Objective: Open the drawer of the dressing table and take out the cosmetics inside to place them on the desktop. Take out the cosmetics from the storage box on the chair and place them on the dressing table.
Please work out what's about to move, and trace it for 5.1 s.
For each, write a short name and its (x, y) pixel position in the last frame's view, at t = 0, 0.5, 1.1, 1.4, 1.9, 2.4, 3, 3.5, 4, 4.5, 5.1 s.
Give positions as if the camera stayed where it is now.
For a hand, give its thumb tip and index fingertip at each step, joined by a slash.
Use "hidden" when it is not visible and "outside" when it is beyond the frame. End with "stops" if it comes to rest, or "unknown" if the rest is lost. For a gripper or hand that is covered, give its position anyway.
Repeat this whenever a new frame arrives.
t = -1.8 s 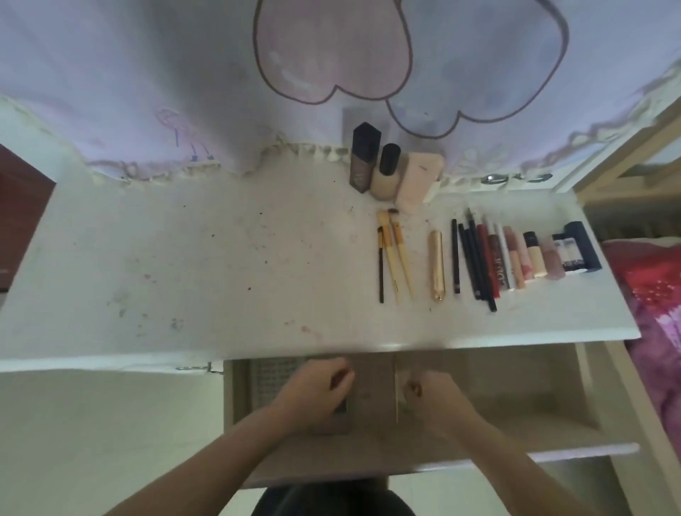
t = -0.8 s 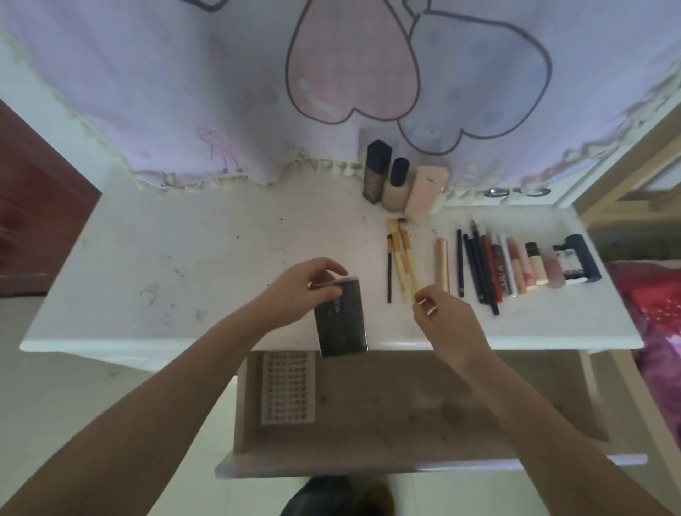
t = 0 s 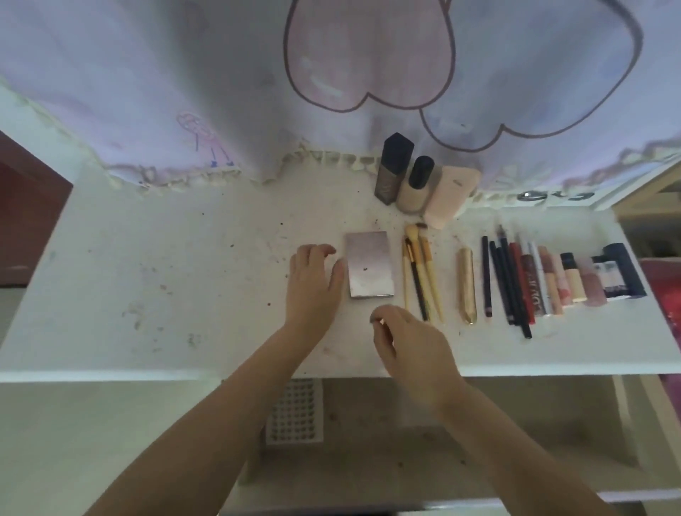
wooden drawer with lilac front: (458, 447) (458, 447) (458, 447) (458, 447) (458, 447) (458, 447) (448, 444) (451, 425) (441, 398) (439, 433) (439, 433)
clear false eyelash tray: (296, 412) (297, 405) (309, 421) (307, 220) (317, 199) stops
left hand: (337, 262)/(331, 251) (297, 415)/(271, 389) (272, 424)/(269, 394) (281, 220)/(268, 202) (305, 204)/(282, 198) (300, 410)/(307, 414) (317, 514)/(323, 491) (308, 434)/(312, 427) (314, 381)/(303, 375) (382, 329)/(384, 323) (504, 340)/(525, 250)
right hand: (373, 325)/(372, 327) (313, 403)/(308, 403) (339, 397)/(337, 420) (334, 228)/(336, 211) (340, 207)/(344, 205) (418, 410)/(410, 422) (506, 508)/(503, 496) (506, 432)/(498, 417) (512, 401)/(499, 365) (505, 323)/(499, 313) (599, 387)/(658, 312)

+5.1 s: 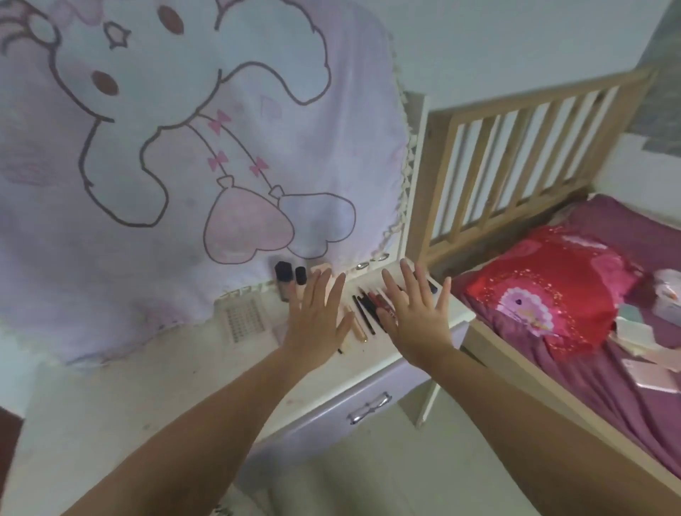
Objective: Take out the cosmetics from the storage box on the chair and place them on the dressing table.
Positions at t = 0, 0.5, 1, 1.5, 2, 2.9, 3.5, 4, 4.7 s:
left hand: (350, 311)/(339, 277) (501, 490)/(516, 434) unknown
right hand: (382, 308)/(389, 277) outside unknown

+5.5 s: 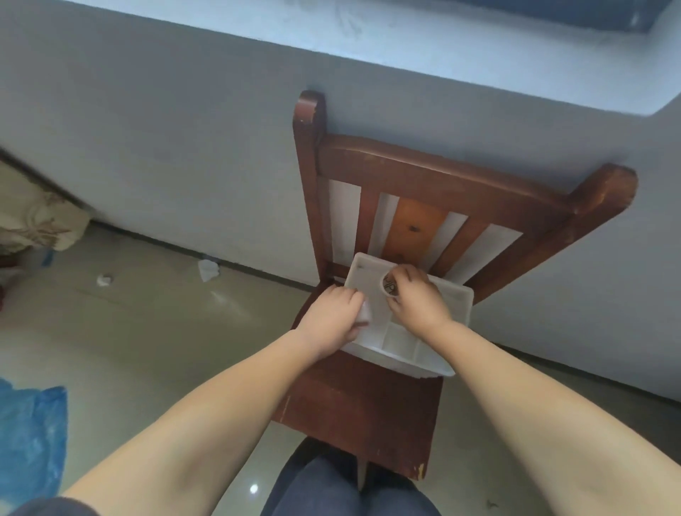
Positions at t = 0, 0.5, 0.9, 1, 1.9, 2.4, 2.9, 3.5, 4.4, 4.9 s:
small round white jar: (392, 285) (302, 439) outside outside hidden hidden hidden hidden hidden hidden
square pink blush case: (362, 319) (257, 510) outside outside hidden hidden hidden hidden hidden hidden
small pale translucent square case: (363, 312) (245, 506) outside outside hidden hidden hidden hidden hidden hidden
left hand: (365, 320)/(358, 303) (262, 506)/(238, 485) outside outside unknown
right hand: (390, 294)/(392, 274) (303, 451)/(301, 429) outside outside unknown

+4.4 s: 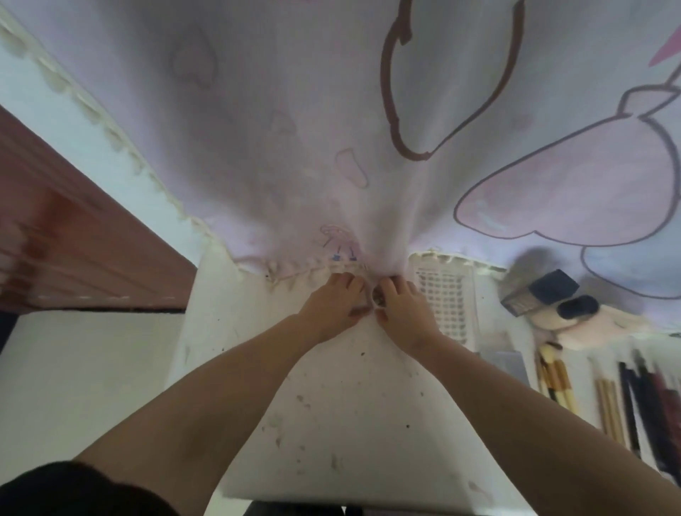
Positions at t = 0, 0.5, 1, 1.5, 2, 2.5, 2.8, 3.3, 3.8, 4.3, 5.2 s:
small pale translucent square case: hidden hidden (323, 295) (314, 319) (300, 356) hidden hidden hidden hidden hidden hidden
left hand: (368, 307)/(359, 285) (369, 307)/(358, 282) (325, 302)/(324, 282) (347, 290)/(350, 267) outside outside unknown
right hand: (382, 307)/(383, 288) (368, 388)/(365, 364) (368, 378)/(364, 360) (371, 363)/(378, 344) outside outside unknown

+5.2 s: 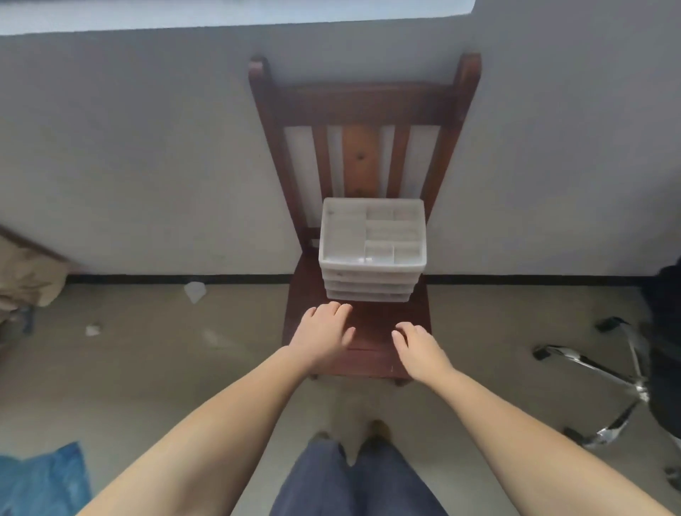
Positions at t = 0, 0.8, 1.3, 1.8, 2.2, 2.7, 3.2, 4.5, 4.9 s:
rounded pink compact: hidden hidden hidden (385, 296) (381, 297) (382, 293) (393, 335) (260, 382) outside
clear square case of mauve eyeshadow: hidden hidden hidden (345, 291) (345, 295) (350, 296) (350, 336) (221, 458) outside
left hand: (352, 324)/(349, 304) (331, 285)/(344, 258) (331, 287)/(345, 258) (328, 289)/(344, 259) (338, 296)/(350, 278) (351, 305)/(355, 272) (349, 347)/(359, 312) (231, 469)/(199, 436) outside
right hand: (396, 331)/(396, 327) (371, 292)/(370, 274) (366, 295)/(370, 277) (364, 335)/(361, 325) (387, 307)/(379, 288) (375, 305)/(381, 279) (386, 342)/(390, 318) (275, 400)/(224, 372) outside

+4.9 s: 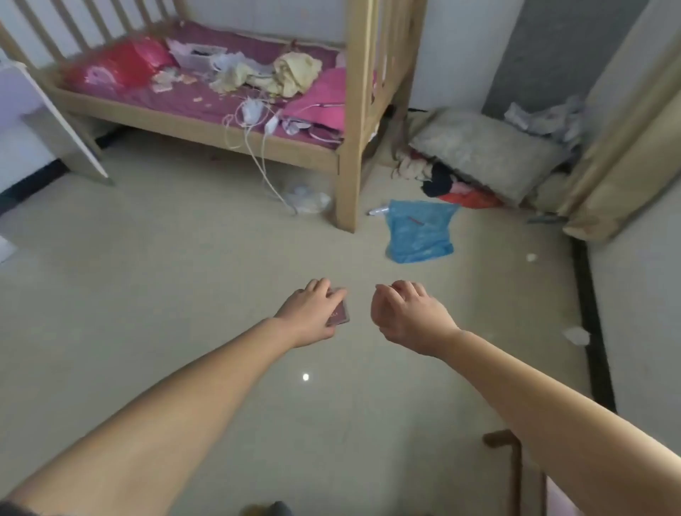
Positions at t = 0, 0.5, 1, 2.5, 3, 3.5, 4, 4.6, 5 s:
rounded pink compact: (381, 305) (92, 295) outside outside outside outside outside hidden hidden
clear square case of mauve eyeshadow: (337, 309) (35, 317) outside outside outside outside outside hidden hidden
left hand: (333, 323)/(343, 289) (46, 329)/(53, 294) outside outside outside outside outside outside outside
right hand: (379, 328)/(379, 285) (97, 310)/(83, 276) outside outside outside outside outside outside outside

